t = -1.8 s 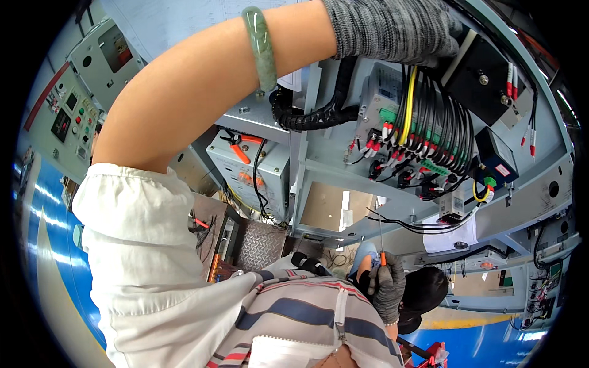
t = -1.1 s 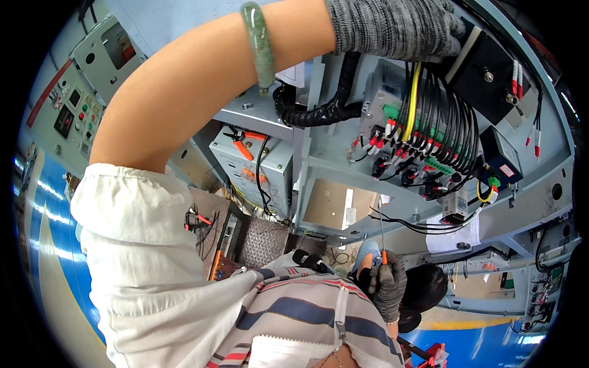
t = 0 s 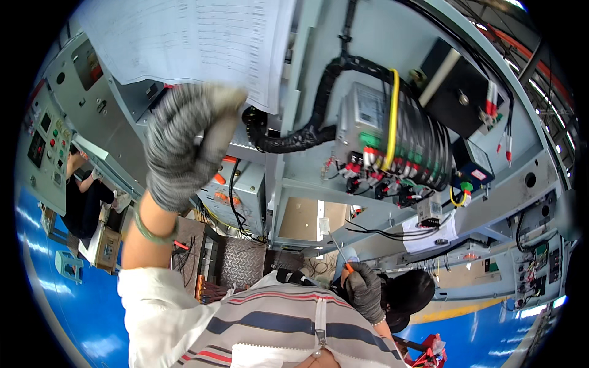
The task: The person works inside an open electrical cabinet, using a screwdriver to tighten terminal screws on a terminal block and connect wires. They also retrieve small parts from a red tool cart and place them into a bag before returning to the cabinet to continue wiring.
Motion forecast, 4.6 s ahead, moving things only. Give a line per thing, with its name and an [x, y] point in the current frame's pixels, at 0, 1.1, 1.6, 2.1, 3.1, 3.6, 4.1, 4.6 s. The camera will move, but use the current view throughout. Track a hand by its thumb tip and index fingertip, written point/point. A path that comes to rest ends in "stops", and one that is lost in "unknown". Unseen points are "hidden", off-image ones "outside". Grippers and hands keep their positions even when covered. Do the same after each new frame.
orange and green screwdriver: [347, 266] [336, 272] [336, 272] [344, 264] [336, 282] [343, 286] [335, 291] [349, 286]
small brass terminal clamp: hidden hidden hidden [214, 138] [278, 256] [286, 270] [299, 281] [291, 271]
left hand: [226, 114]/[235, 98] [200, 122]/[202, 114] [207, 120]/[205, 112] [215, 143]/[215, 137] [273, 257]/[279, 253] [285, 273]/[291, 267] [296, 282]/[303, 274] [289, 277]/[296, 267]
right hand: [352, 273]/[347, 266] [337, 280]/[337, 272] [337, 277]/[337, 271] [351, 275]/[348, 266] [349, 287]/[344, 280] [356, 282]/[352, 283] [347, 297]/[348, 287] [357, 291]/[360, 283]

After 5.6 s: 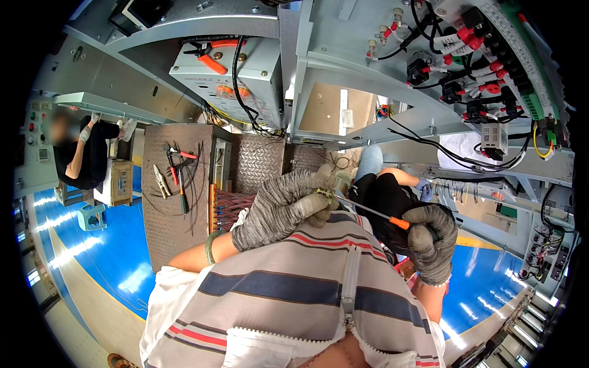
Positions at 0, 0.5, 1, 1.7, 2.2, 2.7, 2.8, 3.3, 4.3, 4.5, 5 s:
orange and green screwdriver: [397, 222] [400, 222] [394, 219] [399, 220] [402, 220] [400, 220] [400, 220] [402, 226] [404, 224] [404, 226] [403, 232]
small brass terminal clamp: [326, 193] [326, 196] [329, 197] [325, 193] [328, 196] [327, 194] [326, 194] [330, 200] [330, 199] [331, 203] [332, 208]
left hand: [322, 199]/[333, 185] [321, 201]/[331, 186] [327, 204]/[336, 191] [319, 198]/[332, 186] [322, 202]/[334, 187] [321, 200]/[333, 187] [321, 201]/[334, 188] [325, 206]/[335, 194] [323, 204]/[333, 195] [325, 209]/[335, 202] [325, 214]/[337, 207]
right hand: [413, 229]/[409, 217] [418, 233]/[418, 217] [423, 233]/[420, 211] [419, 233]/[416, 216] [420, 235]/[419, 217] [420, 233]/[417, 219] [418, 236]/[419, 219] [412, 240]/[417, 225] [417, 236]/[421, 223] [415, 241]/[419, 224] [417, 241]/[416, 229]

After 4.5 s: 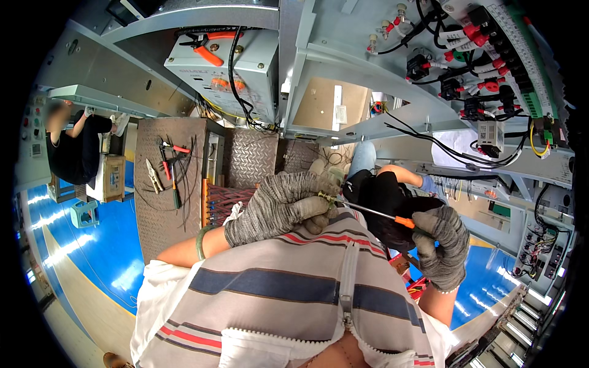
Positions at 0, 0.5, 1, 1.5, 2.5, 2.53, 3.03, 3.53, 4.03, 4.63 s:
orange and green screwdriver: [402, 221] [401, 226] [404, 224] [401, 229] [402, 222] [402, 223] [400, 227] [398, 229] [401, 211] [385, 209]
small brass terminal clamp: [329, 197] [330, 201] [331, 199] [330, 204] [328, 193] [328, 193] [330, 203] [328, 202] [303, 158] hidden
left hand: [323, 202]/[332, 196] [323, 207]/[335, 201] [324, 206]/[336, 196] [325, 209]/[338, 199] [325, 203]/[337, 192] [324, 203]/[337, 192] [324, 211]/[335, 203] [326, 209]/[335, 200] [306, 169]/[309, 147] outside
right hand: [413, 236]/[417, 218] [415, 235]/[414, 223] [418, 235]/[420, 220] [410, 239]/[412, 228] [410, 240]/[413, 221] [410, 240]/[413, 220] [408, 243]/[409, 225] [404, 239]/[408, 223] [414, 219]/[407, 209] [399, 212]/[389, 207]

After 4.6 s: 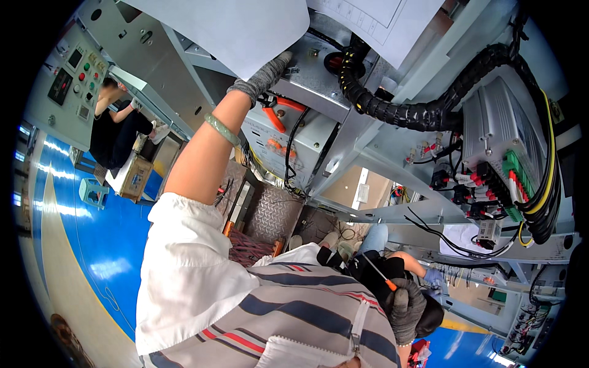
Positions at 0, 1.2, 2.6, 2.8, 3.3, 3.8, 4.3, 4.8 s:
orange and green screwdriver: [390, 284] [396, 277] [392, 286] [395, 288] [399, 287] [400, 289] [396, 285] [404, 300]
small brass terminal clamp: [314, 52] [349, 231] [348, 251] [348, 256] [351, 259] [351, 260] [353, 258] hidden
left hand: [289, 54]/[285, 47] [346, 224]/[353, 225] [344, 253]/[350, 248] [343, 258]/[352, 252] [345, 261]/[355, 253] [346, 263]/[355, 256] [347, 261]/[356, 253] [356, 260]/[360, 256]
right hand: [401, 287]/[393, 283] [407, 288]/[406, 279] [400, 297]/[405, 287] [406, 297]/[407, 290] [412, 296]/[417, 281] [419, 295]/[413, 289] [421, 285]/[406, 286] [402, 310]/[396, 298]

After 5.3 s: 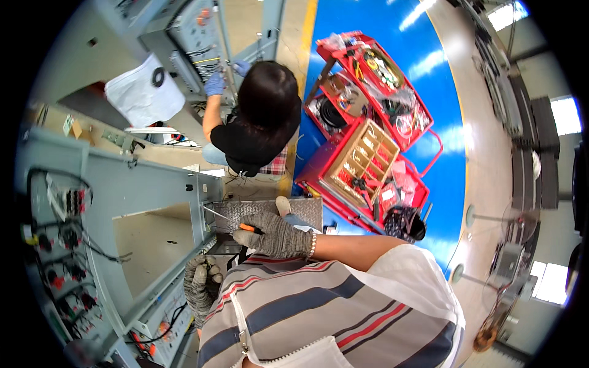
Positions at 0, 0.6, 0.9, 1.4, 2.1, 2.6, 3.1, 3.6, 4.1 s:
orange and green screwdriver: [246, 227] [323, 209] [345, 221] [351, 243] [348, 218] [297, 219] [261, 207] [267, 192] [271, 204]
small brass terminal clamp: outside outside outside outside outside outside [142, 359] [167, 334] [201, 299]
left hand: [201, 269]/[200, 258] [268, 226]/[267, 210] [285, 214]/[286, 210] [325, 212]/[323, 208] [335, 225]/[321, 204] [265, 262]/[247, 245] outside outside [198, 294]/[197, 283]
right hand: [237, 238]/[241, 231] [318, 212]/[314, 209] [341, 216]/[339, 218] [352, 239]/[349, 243] [340, 231]/[332, 217] [284, 232]/[269, 226] [253, 228]/[239, 212] [262, 206]/[254, 204] [263, 225]/[258, 208]

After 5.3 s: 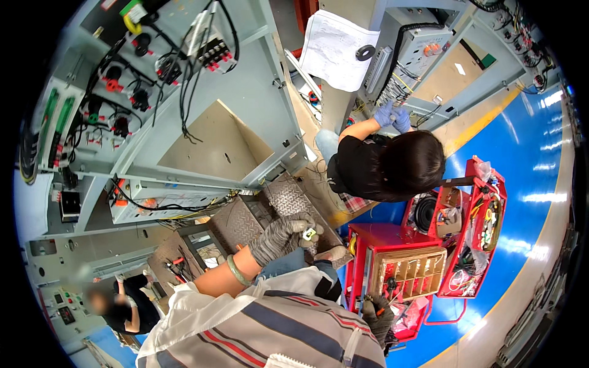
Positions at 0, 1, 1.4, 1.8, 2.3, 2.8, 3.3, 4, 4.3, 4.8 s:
orange and green screwdriver: [380, 312] [371, 293] [365, 296] [370, 303] [371, 340] [356, 339] [352, 338] [349, 339] [349, 340] [368, 326]
small brass terminal clamp: [309, 234] [322, 201] [369, 229] [406, 268] hidden hidden hidden hidden hidden hidden
small brass terminal clamp: hidden hidden [356, 282] [369, 291] [374, 327] [362, 328] [359, 328] [358, 329] [357, 331] hidden
wooden compartment parts box: [409, 274] [409, 274] [409, 274] [409, 274] [409, 274] [415, 276] [415, 279] [415, 278] [415, 285] [415, 311]
left hand: [303, 224]/[312, 225] [319, 201]/[332, 201] [351, 231]/[355, 227] [380, 260]/[382, 257] [394, 276]/[392, 276] [393, 295]/[394, 294] [401, 295]/[397, 296] [402, 296]/[401, 293] [403, 299]/[401, 295] [382, 319]/[371, 319]
right hand: [366, 303]/[368, 298] [357, 283]/[361, 279] [353, 286]/[358, 279] [365, 297]/[368, 290] [373, 329]/[372, 326] [361, 330]/[360, 327] [360, 330]/[357, 326] [358, 331]/[356, 328] [357, 333]/[356, 329] [372, 323]/[376, 323]

